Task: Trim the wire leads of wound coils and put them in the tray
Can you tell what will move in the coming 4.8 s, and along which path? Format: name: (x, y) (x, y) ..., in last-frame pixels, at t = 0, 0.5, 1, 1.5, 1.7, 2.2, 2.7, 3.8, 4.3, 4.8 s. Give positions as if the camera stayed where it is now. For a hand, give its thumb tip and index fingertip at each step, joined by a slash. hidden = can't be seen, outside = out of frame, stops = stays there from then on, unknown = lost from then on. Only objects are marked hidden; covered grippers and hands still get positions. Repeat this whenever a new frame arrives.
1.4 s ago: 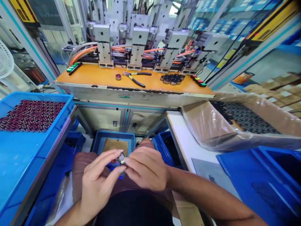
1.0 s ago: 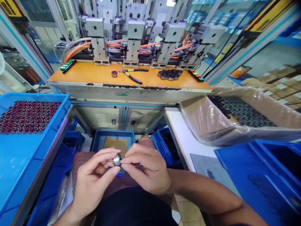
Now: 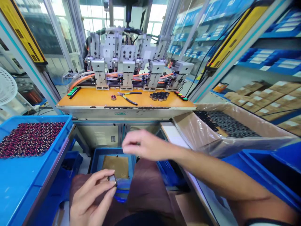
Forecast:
wound stator coil: (112, 180) (89, 177) (100, 171) (107, 172) (108, 172) (108, 173) (109, 176) (105, 179) (89, 189) (9, 194)
yellow and black cutting pliers: (127, 97) (128, 98) (140, 167) (130, 190) (130, 190) (130, 186) (134, 192) (130, 184) (131, 101) (129, 100)
left hand: (112, 189)/(117, 184) (89, 186)/(89, 180) (99, 181)/(100, 174) (106, 181)/(109, 174) (106, 182)/(109, 174) (107, 181)/(110, 175) (106, 187)/(96, 184) (102, 186)/(94, 180) (86, 191)/(87, 183) (20, 191)/(17, 189)
right hand: (122, 147)/(126, 148) (125, 104)/(131, 103) (142, 173)/(132, 159) (140, 213)/(121, 178) (139, 211)/(120, 179) (137, 208)/(126, 201) (145, 218)/(123, 197) (136, 202)/(123, 193) (134, 111)/(128, 99) (126, 102)/(129, 99)

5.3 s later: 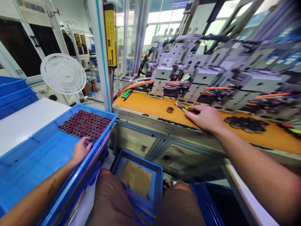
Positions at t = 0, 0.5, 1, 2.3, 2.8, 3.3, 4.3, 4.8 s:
wound stator coil: (170, 110) (170, 110) (161, 111) (174, 220) outside outside outside outside
yellow and black cutting pliers: (186, 110) (189, 102) (188, 102) (207, 115) stops
left hand: (93, 142)/(91, 140) (153, 108)/(148, 100) (174, 112)/(157, 98) outside/(176, 203) outside/(183, 210) outside outside outside
right hand: (187, 112)/(188, 109) (183, 107)/(186, 105) (184, 103)/(187, 102) outside outside outside outside outside

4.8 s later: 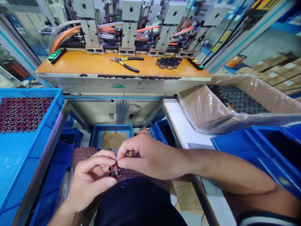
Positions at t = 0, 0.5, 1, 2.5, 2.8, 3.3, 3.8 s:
wound stator coil: (114, 171) (110, 174) (109, 177) (111, 178) stops
left hand: (115, 179)/(115, 166) (113, 189)/(112, 163) (110, 194)/(113, 169) (118, 193)/(116, 170) (118, 193)/(115, 171) (120, 189)/(116, 172) (120, 186)/(116, 170)
right hand: (120, 163)/(118, 168) (119, 170)/(120, 176) (125, 176)/(119, 162) (118, 178)/(119, 175) (119, 189)/(121, 171) (116, 184)/(114, 173) (121, 171)/(118, 173)

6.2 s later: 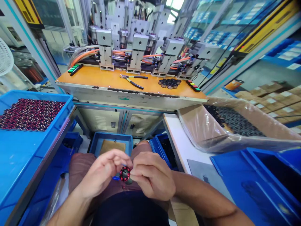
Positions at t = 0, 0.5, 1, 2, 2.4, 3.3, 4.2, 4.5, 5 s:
wound stator coil: (125, 174) (121, 163) (123, 159) (123, 161) (122, 156) (125, 154) (124, 162) (114, 162) (95, 152)
left hand: (111, 170)/(124, 166) (112, 175)/(110, 162) (122, 168)/(122, 161) (121, 167)/(113, 163) (119, 165)/(115, 156) (125, 161)/(128, 149) (123, 169)/(129, 161) (113, 169)/(117, 167) (92, 161)/(93, 158)
right hand: (134, 172)/(131, 175) (133, 160)/(131, 165) (135, 162)/(133, 166) (134, 158)/(134, 164) (125, 168)/(131, 164) (130, 165)/(128, 155) (135, 166)/(135, 165) (124, 120)/(127, 121) (127, 89)/(130, 84)

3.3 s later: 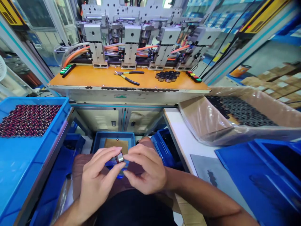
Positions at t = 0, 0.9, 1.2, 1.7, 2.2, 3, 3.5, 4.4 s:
wound stator coil: (119, 157) (119, 165) (108, 166) (88, 157) (96, 153) (99, 157) (99, 160) (102, 164)
yellow and black cutting pliers: (127, 76) (127, 76) (127, 76) (123, 78) (130, 173) (123, 176) (128, 171) (123, 180)
left hand: (121, 164)/(123, 151) (119, 173)/(124, 164) (107, 174)/(111, 172) (86, 166)/(86, 164) (95, 161)/(95, 158) (99, 166)/(99, 161) (98, 169)/(95, 167) (100, 174)/(88, 173)
right hand: (125, 168)/(122, 159) (129, 170)/(130, 167) (117, 121)/(120, 122) (121, 86)/(124, 82) (134, 192)/(121, 163) (130, 195)/(113, 169) (132, 190)/(119, 162) (130, 201)/(110, 174)

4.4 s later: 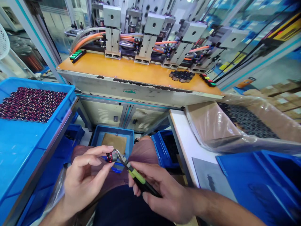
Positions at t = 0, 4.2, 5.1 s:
left hand: (108, 167)/(100, 164) (285, 116)/(294, 117) outside
right hand: (142, 196)/(123, 168) (292, 187)/(265, 179) outside

